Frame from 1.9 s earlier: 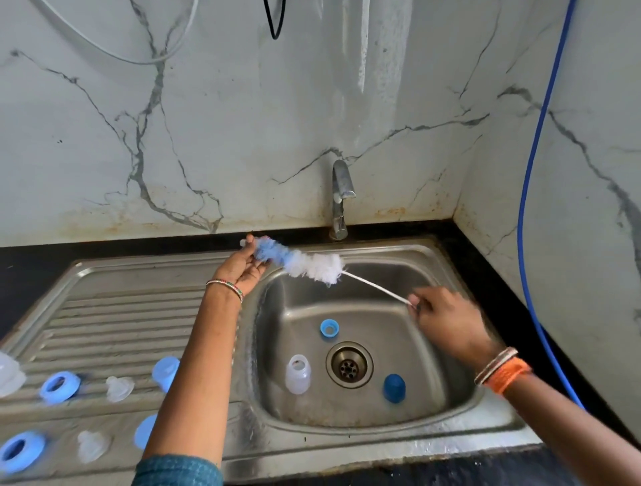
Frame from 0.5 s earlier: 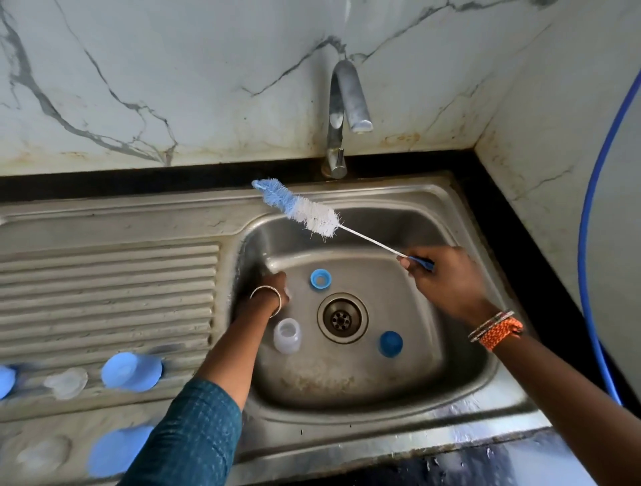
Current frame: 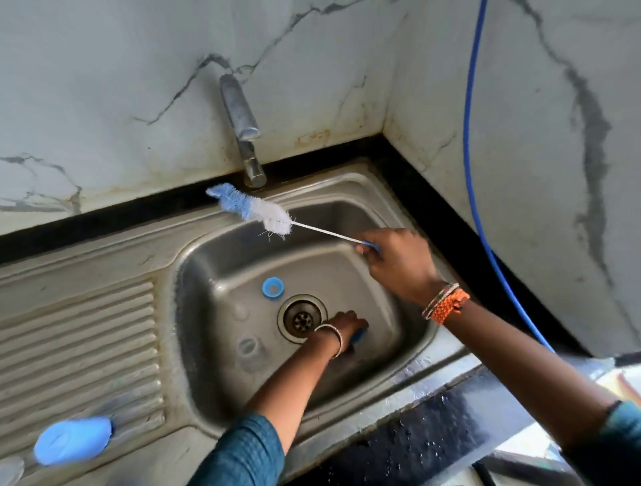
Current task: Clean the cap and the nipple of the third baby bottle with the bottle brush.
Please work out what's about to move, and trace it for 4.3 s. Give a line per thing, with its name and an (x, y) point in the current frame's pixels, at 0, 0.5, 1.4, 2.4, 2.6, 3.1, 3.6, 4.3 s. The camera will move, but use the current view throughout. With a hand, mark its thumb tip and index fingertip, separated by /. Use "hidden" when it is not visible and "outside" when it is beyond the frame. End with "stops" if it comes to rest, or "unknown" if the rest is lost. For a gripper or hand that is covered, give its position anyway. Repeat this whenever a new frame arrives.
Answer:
blue and white bottle brush: (298, 224) (291, 200) (287, 240) (273, 229) (277, 252) (271, 251) (260, 252) (263, 279)
dark blue bottle cap: (359, 334) (236, 236) (127, 232) (137, 228) (120, 234) (122, 237) (117, 246) (96, 240)
left hand: (350, 347)/(364, 321) (232, 238)/(242, 233) (99, 224)/(131, 230) (123, 230)/(129, 232) (112, 245)/(118, 228) (105, 234)/(120, 228) (78, 226)/(122, 227) (56, 220)/(112, 220)
right hand: (365, 245)/(359, 245) (373, 220)/(362, 215) (388, 227)/(369, 226) (366, 234)/(369, 220) (365, 241)/(376, 274) (359, 257)/(367, 293) (345, 263)/(352, 277) (344, 274)/(353, 304)

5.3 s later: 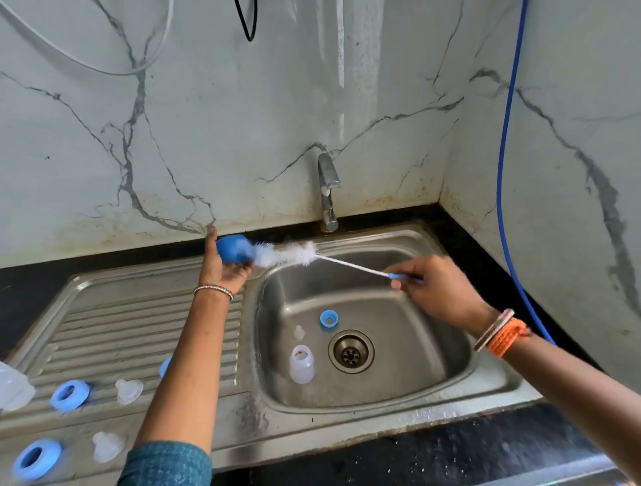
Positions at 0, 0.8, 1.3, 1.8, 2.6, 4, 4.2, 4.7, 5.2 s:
blue and white bottle brush: (329, 260) (325, 299) (343, 276) (342, 261) (337, 272) (338, 281) (340, 287) (331, 287) (337, 291)
dark blue bottle cap: (232, 248) (233, 252) (251, 241) (250, 241) (244, 242) (247, 248) (250, 245) (250, 241) (255, 251)
left hand: (219, 226)/(235, 237) (230, 231)/(233, 237) (243, 237)/(257, 243) (245, 238)/(254, 236) (227, 233)/(259, 234) (237, 239)/(253, 247) (241, 243)/(251, 245) (241, 240)/(258, 238) (258, 243)/(253, 241)
right hand: (397, 279)/(386, 273) (388, 312)/(380, 334) (406, 288)/(414, 302) (403, 281)/(402, 290) (393, 293)/(403, 319) (393, 297)/(401, 311) (397, 293)/(402, 315) (396, 307)/(396, 333) (404, 313)/(403, 337)

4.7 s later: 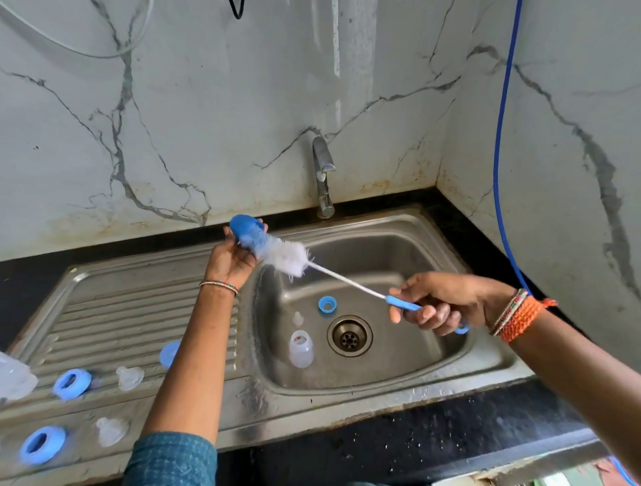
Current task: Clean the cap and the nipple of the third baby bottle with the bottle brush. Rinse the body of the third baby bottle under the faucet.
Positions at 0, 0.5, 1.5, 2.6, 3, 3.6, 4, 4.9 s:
blue and white bottle brush: (327, 272) (333, 275) (413, 255) (488, 257) stops
dark blue bottle cap: (244, 227) (251, 238) (379, 331) (383, 347) stops
clear printed baby bottle body: (301, 349) (301, 349) (301, 349) (301, 349) (297, 346) (303, 238) (298, 225) (320, 249)
left hand: (236, 226)/(252, 224) (253, 230)/(248, 227) (392, 336)/(384, 323) (360, 280)/(366, 274) (281, 299)/(289, 293) (308, 236)/(302, 239) (304, 219)/(297, 230) (306, 240)/(321, 252)
right hand: (391, 288)/(391, 314) (400, 294)/(398, 318) (466, 291)/(458, 290) (456, 300)/(460, 273) (297, 362)/(291, 332) (336, 216)/(332, 218) (325, 210)/(323, 206) (320, 228)/(323, 241)

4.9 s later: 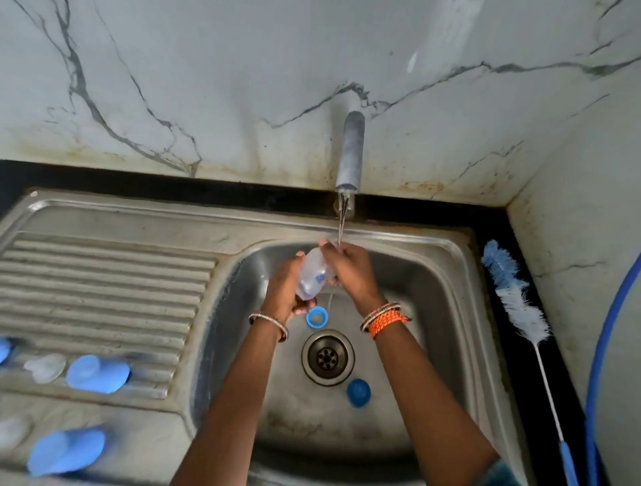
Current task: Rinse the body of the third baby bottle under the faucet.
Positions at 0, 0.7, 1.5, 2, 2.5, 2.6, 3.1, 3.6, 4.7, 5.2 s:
clear printed baby bottle body: (314, 273) (327, 277) (324, 275) (321, 278) (323, 274) (323, 272) (316, 267) (318, 265) (316, 258) (314, 264)
left hand: (300, 254)/(314, 276) (304, 262)/(331, 277) (314, 258)/(313, 268) (305, 267)/(312, 274) (308, 263)/(315, 272) (306, 261)/(314, 270) (303, 242)/(310, 262) (307, 244)/(328, 267) (302, 239)/(319, 254) (306, 253)/(328, 266)
right hand: (324, 240)/(323, 258) (340, 253)/(326, 254) (324, 227)/(327, 250) (350, 195)/(338, 203) (351, 197)/(338, 203) (350, 198)/(334, 211) (341, 222)/(325, 241) (331, 224)/(322, 240) (332, 220)/(322, 236) (328, 250)/(320, 235)

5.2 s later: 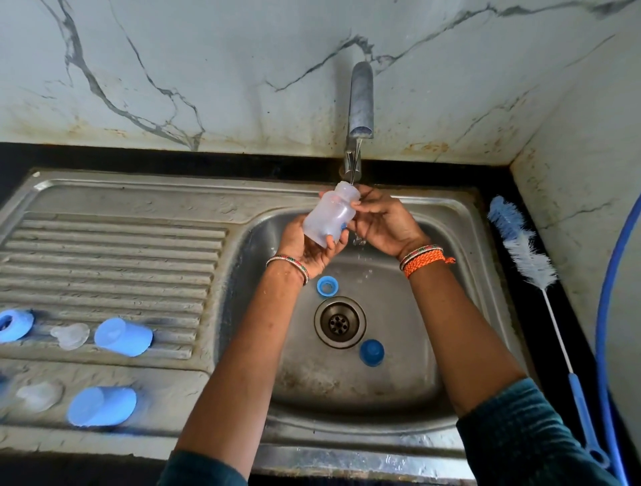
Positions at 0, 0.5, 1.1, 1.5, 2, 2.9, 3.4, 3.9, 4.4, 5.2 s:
clear printed baby bottle body: (330, 214) (333, 216) (327, 204) (333, 205) (349, 205) (348, 175) (339, 204) (328, 189) (323, 206) (337, 212)
left hand: (318, 213)/(341, 224) (313, 211)/(340, 226) (313, 190)/(334, 208) (321, 191)/(333, 200) (326, 199)/(353, 217) (328, 172)/(366, 202) (314, 184)/(335, 203) (294, 180)/(327, 194) (315, 196)/(342, 204) (349, 205)/(337, 198)
right hand: (342, 205)/(332, 193) (338, 181)/(333, 200) (377, 213)/(341, 192) (362, 223)/(342, 209) (351, 187)/(365, 179) (340, 169)/(350, 162) (358, 183)/(336, 189) (343, 209)/(336, 206) (330, 230)/(336, 203) (333, 205)/(336, 187)

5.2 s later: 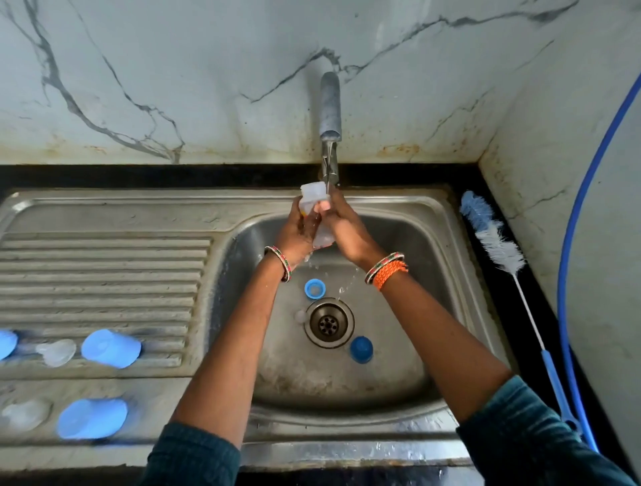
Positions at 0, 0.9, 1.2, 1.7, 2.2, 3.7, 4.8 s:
clear printed baby bottle body: (317, 213) (322, 201) (323, 203) (312, 243) (304, 217) (318, 233) (300, 252)
left hand: (327, 206)/(317, 201) (330, 222)/(315, 195) (322, 244)/(297, 203) (278, 255)/(264, 232) (280, 229)/(286, 222) (285, 236)/(293, 231) (292, 235)/(290, 235)
right hand: (312, 206)/(314, 190) (311, 211)/(326, 182) (312, 199)/(327, 184) (301, 227)/(314, 226) (325, 202)/(312, 210) (310, 229)/(315, 210) (316, 257)/(313, 260)

